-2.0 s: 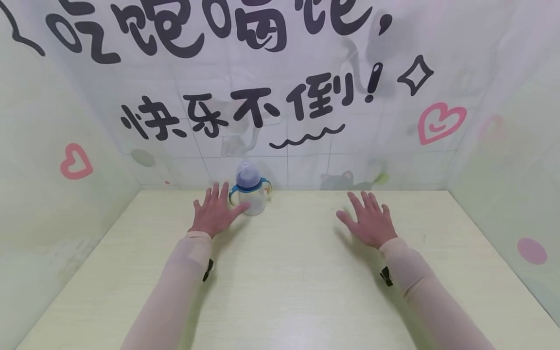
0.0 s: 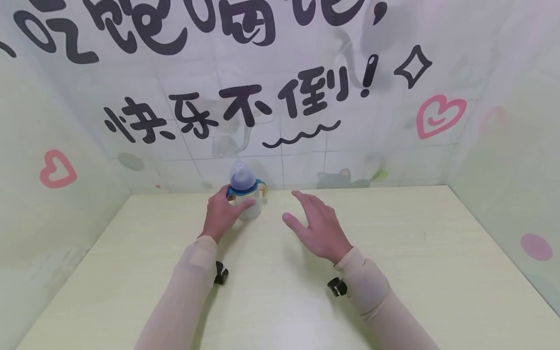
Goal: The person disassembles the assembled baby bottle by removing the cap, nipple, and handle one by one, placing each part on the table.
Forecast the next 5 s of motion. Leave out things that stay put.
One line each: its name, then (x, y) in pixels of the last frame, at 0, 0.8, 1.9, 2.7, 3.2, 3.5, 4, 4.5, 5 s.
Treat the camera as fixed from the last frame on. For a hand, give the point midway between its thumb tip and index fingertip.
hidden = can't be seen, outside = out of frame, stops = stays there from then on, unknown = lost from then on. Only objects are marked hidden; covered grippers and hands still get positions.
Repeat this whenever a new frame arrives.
clear baby bottle body: (248, 204) (262, 203) (273, 214) stops
translucent bottle cap: (242, 175) (268, 179) (299, 191) (303, 193) stops
nipple with dark blue collar: (243, 182) (266, 186) (290, 196) stops
blue bottle handle ring: (245, 191) (261, 195) (278, 202) stops
left hand: (238, 194) (254, 196) (272, 207) stops
right hand: (281, 203) (283, 197) (293, 190) stops

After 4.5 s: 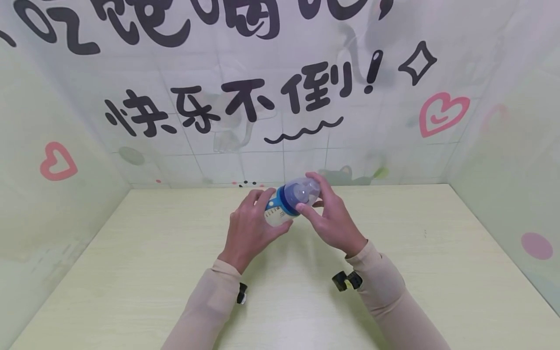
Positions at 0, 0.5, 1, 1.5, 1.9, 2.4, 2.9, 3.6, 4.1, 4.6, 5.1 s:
clear baby bottle body: (277, 213) (277, 213) (274, 212) (271, 209) stops
translucent bottle cap: (305, 191) (306, 191) (311, 186) (329, 177) (324, 186) (311, 204) (306, 215) (304, 223) (304, 226) (304, 229) (305, 231)
nipple with dark blue collar: (294, 196) (294, 195) (289, 195) (286, 192) (283, 188) stops
blue bottle handle ring: (282, 201) (282, 201) (278, 200) (274, 199) (270, 196) stops
left hand: (275, 206) (276, 206) (272, 204) (267, 202) stops

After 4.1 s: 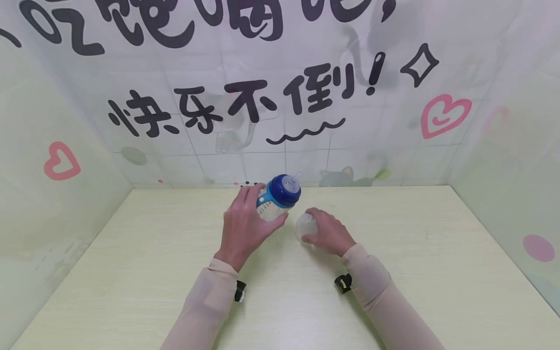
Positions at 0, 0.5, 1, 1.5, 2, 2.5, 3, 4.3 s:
clear baby bottle body: (271, 207) (271, 207) (272, 207) (273, 209) (280, 213) stops
nipple with dark blue collar: (286, 189) (286, 189) (287, 188) (289, 190) (298, 194) stops
blue bottle handle ring: (272, 196) (272, 196) (273, 196) (274, 198) (283, 201) stops
left hand: (268, 200) (268, 200) (268, 200) (270, 201) (277, 206) stops
right hand: (296, 225) (297, 228) (296, 223) (298, 191) (295, 187) (297, 186) (292, 192) (292, 193)

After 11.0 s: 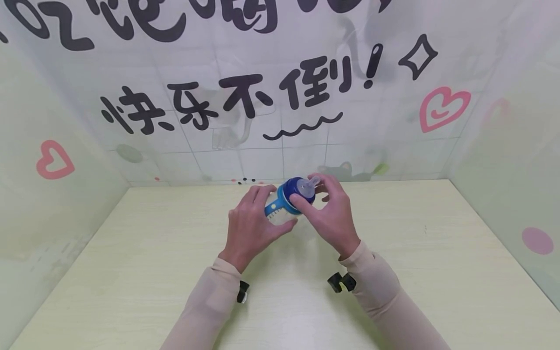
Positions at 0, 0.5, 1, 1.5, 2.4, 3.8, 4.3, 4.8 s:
nipple with dark blue collar: (301, 191) (301, 191) (302, 190) (304, 187) (321, 182) (327, 205) (327, 208) (326, 213)
right hand: (292, 187) (291, 189) (292, 189) (295, 186) (311, 181) (319, 204) (318, 208) (318, 214)

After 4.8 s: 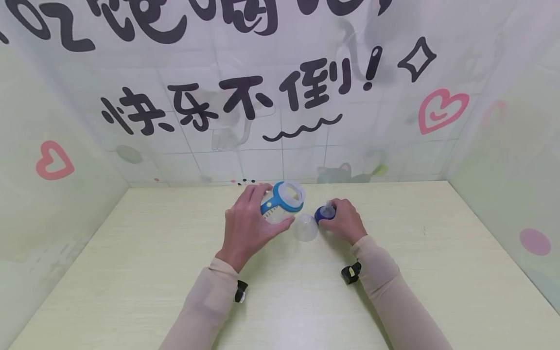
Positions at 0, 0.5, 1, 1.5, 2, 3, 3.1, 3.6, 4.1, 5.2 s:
blue bottle handle ring: (280, 200) (280, 200) (280, 200) (279, 199) (282, 200) (287, 204) (288, 203) (289, 203) (294, 199) (326, 174)
right hand: (318, 215) (317, 216) (317, 210) (297, 197) (287, 201) (284, 205) (285, 204) (287, 203) (292, 199) (324, 178)

